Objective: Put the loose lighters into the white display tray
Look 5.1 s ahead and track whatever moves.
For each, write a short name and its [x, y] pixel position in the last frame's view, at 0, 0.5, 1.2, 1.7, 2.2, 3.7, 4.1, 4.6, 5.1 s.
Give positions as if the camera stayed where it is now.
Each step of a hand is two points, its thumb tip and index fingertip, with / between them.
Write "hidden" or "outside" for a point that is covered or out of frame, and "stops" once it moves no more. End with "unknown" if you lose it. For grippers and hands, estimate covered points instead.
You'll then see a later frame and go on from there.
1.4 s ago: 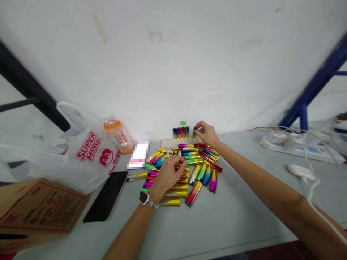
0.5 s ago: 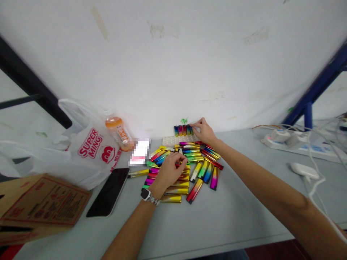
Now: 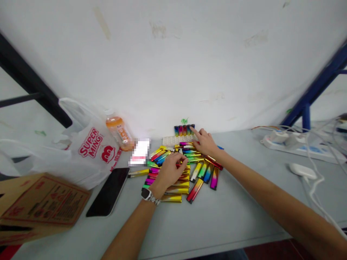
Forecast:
gold and silver lighter: hidden [178, 155] [179, 155] [177, 156] [176, 156] [171, 133] stops
left hand: [188, 160]/[186, 164] [184, 156]/[184, 156] [173, 145]/[188, 157] [176, 148]/[182, 162] [173, 147]/[182, 163] [174, 159]/[171, 158] [175, 160]/[173, 159] stops
right hand: [194, 140]/[191, 130] [189, 151]/[190, 149] [187, 155]/[184, 148] [186, 158]/[187, 163] [185, 158]/[185, 165] [172, 130]/[169, 131] [169, 130]/[168, 131] [172, 129]/[170, 130] [172, 128]/[171, 127]

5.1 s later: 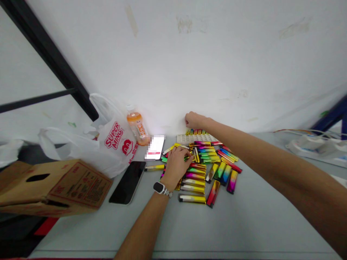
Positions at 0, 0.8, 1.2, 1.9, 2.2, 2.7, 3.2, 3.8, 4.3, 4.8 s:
magenta and gold lighter: hidden hidden [201, 145] [215, 151] [213, 153] [213, 152] [212, 153] [197, 147] [183, 129] [184, 129]
left hand: [192, 157]/[190, 157] [192, 156]/[191, 158] [193, 156]/[192, 158] [196, 156]/[194, 158] [196, 156]/[194, 159] [196, 155]/[194, 158] [196, 156]/[195, 158] [197, 147]/[195, 145] [182, 127]/[184, 125] [185, 127]/[187, 126]
right hand: [189, 125]/[187, 124] [191, 137]/[184, 132] [200, 145]/[201, 144] [213, 140]/[209, 156] [209, 144]/[208, 159] [213, 142]/[206, 157] [209, 145]/[206, 157] [195, 154]/[190, 144] [198, 153]/[196, 139] [198, 154]/[193, 146]

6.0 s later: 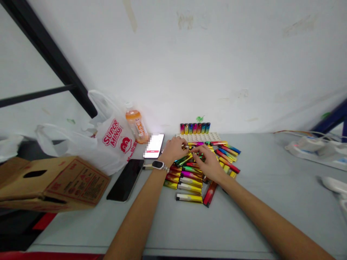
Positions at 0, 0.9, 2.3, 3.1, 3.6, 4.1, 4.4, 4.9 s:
gold metallic lighter: [184, 147] [192, 151] [193, 153] [194, 152] [196, 154] [195, 152] [182, 131] [176, 131]
left hand: [187, 148]/[186, 146] [202, 149]/[194, 157] [202, 149]/[197, 160] [196, 150]/[193, 158] [194, 144]/[196, 156] [192, 147]/[196, 141] [178, 155]/[179, 155] [181, 157]/[180, 154]
right hand: [194, 155]/[191, 153] [203, 146]/[199, 147] [201, 148]/[198, 152] [200, 149]/[196, 150] [199, 146]/[199, 153] [198, 145]/[198, 146] [186, 127]/[185, 126] [176, 127]/[173, 126]

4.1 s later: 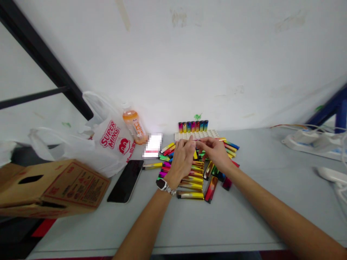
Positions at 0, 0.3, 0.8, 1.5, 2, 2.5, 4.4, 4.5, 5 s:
gold metallic lighter: [195, 149] [181, 129] [175, 130] [175, 130] [176, 130] [175, 130] [179, 127] stops
blue and gold lighter: hidden [175, 155] [175, 155] [175, 155] [178, 150] [177, 153] [211, 150] [210, 149] [209, 149]
left hand: [192, 144]/[195, 139] [178, 154]/[178, 154] [180, 155]/[180, 153] [182, 154]/[180, 154] [179, 148]/[180, 151] [183, 149]/[180, 151] [195, 147]/[198, 154] stops
right hand: [197, 142]/[197, 143] [184, 125]/[184, 124] [175, 126]/[171, 125] [176, 129]/[173, 125] [178, 131]/[173, 123] [177, 133]/[173, 122] [211, 140]/[207, 156] [210, 139]/[205, 154] [200, 147]/[205, 152]

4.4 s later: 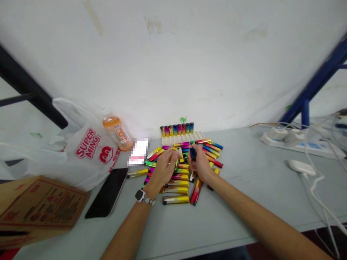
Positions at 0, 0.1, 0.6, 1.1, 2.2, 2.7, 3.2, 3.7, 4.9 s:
blue and gold lighter: [193, 154] [191, 153] [189, 153] [195, 151] [201, 128] [196, 127] stops
green and gold lighter: hidden hidden hidden hidden hidden hidden hidden [184, 161] [181, 151]
left hand: [177, 151]/[181, 159] [178, 151]/[180, 159] [177, 152]/[179, 160] [178, 152]/[180, 160] [180, 155]/[179, 163] [186, 159]/[181, 166] [189, 161]/[187, 164] [190, 161]/[188, 163] [186, 153]/[183, 151]
right hand: [193, 144]/[190, 160] [191, 142]/[188, 158] [181, 152]/[187, 156] [189, 149]/[190, 155] [201, 126]/[201, 123] [198, 126]/[197, 124] [197, 125]/[195, 124] [198, 130]/[196, 122] [188, 150]/[189, 154]

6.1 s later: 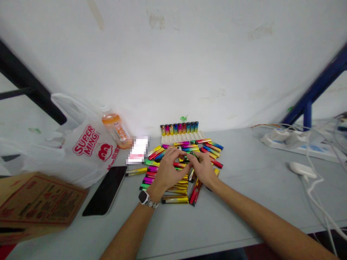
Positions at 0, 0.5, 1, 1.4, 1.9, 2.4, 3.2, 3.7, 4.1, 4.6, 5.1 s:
green and gold lighter: [190, 156] [190, 156] [192, 156] [193, 157] [193, 158] [192, 152] [204, 138] [208, 142] [209, 145] [205, 127] [201, 126]
left hand: [188, 163]/[187, 158] [188, 163]/[186, 164] [189, 163]/[186, 165] [187, 163]/[185, 166] [186, 164]/[184, 166] [189, 159]/[185, 163] [191, 160]/[187, 165] stops
right hand: [186, 154]/[190, 165] [186, 156]/[187, 164] [187, 156]/[192, 164] [185, 156]/[190, 164] [185, 157]/[191, 165] [190, 147]/[190, 152] [202, 130]/[206, 131] [204, 131]/[204, 132] [208, 133]/[203, 139] [203, 125]/[203, 124] [202, 124]/[200, 123]

